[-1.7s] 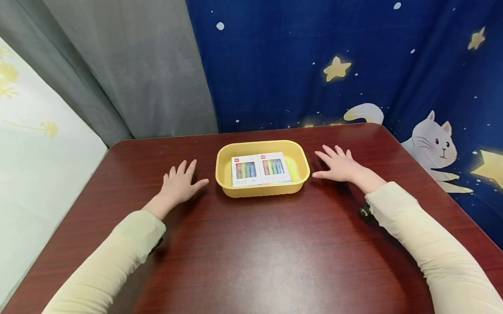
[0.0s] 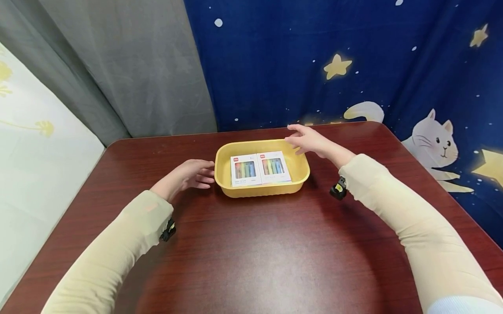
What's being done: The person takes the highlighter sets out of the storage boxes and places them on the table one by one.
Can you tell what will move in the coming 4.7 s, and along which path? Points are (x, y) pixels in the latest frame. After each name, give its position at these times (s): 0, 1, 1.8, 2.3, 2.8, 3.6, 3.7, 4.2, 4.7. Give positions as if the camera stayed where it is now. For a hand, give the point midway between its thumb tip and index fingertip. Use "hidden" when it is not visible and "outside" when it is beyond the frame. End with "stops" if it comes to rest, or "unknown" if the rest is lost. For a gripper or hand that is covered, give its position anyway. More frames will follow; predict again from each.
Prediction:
right hand: (283, 134) (275, 146) (272, 145) (260, 147) (258, 146) (248, 148) (247, 149) (248, 150) (252, 148)

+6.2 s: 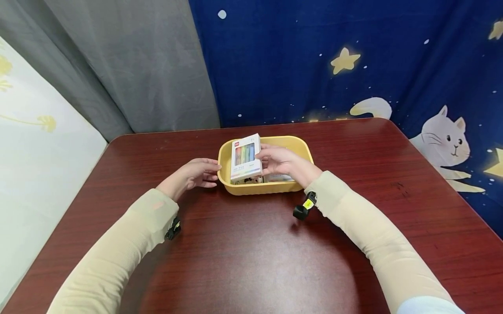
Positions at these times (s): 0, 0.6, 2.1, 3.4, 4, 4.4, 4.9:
white highlighter set box: (245, 157) (246, 168) (218, 228) stops
right hand: (249, 151) (251, 164) (225, 223) (231, 224) (236, 220) (238, 202) (242, 164)

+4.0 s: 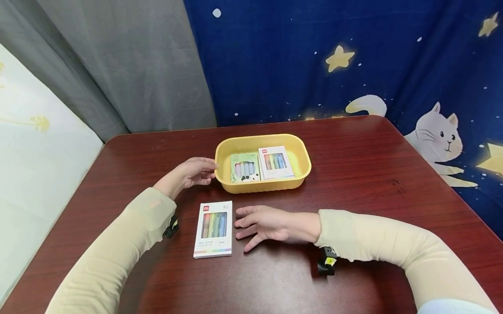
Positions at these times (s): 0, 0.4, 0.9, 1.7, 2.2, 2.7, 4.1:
right hand: (233, 218) (235, 200) (238, 162) (244, 138) (243, 143) unknown

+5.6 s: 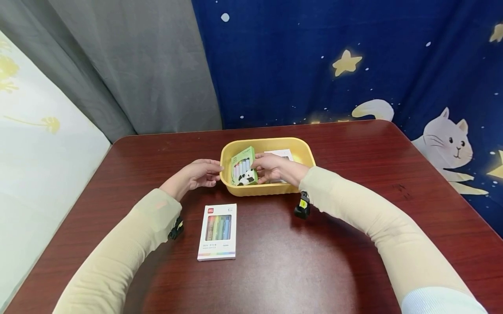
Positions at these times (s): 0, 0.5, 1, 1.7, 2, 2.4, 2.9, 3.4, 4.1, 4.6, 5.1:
green panda highlighter set box: (243, 167) (244, 161) (244, 159) (259, 192) (266, 212) (266, 222) (263, 227) (257, 228) (253, 228) stops
right hand: (244, 164) (247, 156) (253, 153) (265, 185) (272, 205) (273, 215) (270, 221) (267, 222) stops

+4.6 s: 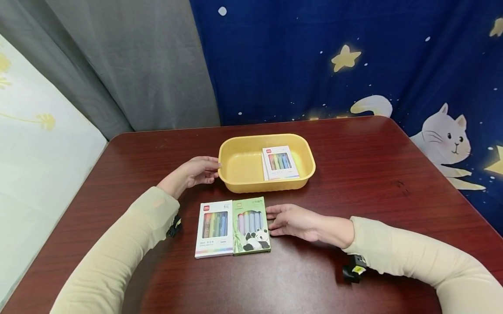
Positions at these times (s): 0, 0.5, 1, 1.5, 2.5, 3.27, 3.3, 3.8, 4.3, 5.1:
left hand: (217, 164) (217, 164) (217, 164) (217, 164) (217, 164) (209, 150) (208, 148) (229, 137) (248, 142) (257, 149)
right hand: (264, 219) (263, 218) (263, 216) (279, 168) (299, 147) stops

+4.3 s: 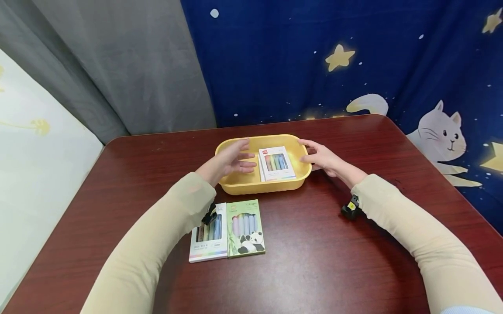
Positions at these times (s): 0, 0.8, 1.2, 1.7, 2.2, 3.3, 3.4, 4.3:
white highlighter set box: (277, 163) (277, 163) (282, 163) (284, 163) (285, 162) (275, 154) (272, 154) (286, 185)
left hand: (244, 143) (253, 151) (258, 152) (262, 155) (271, 161) (258, 154) (256, 153) (266, 184)

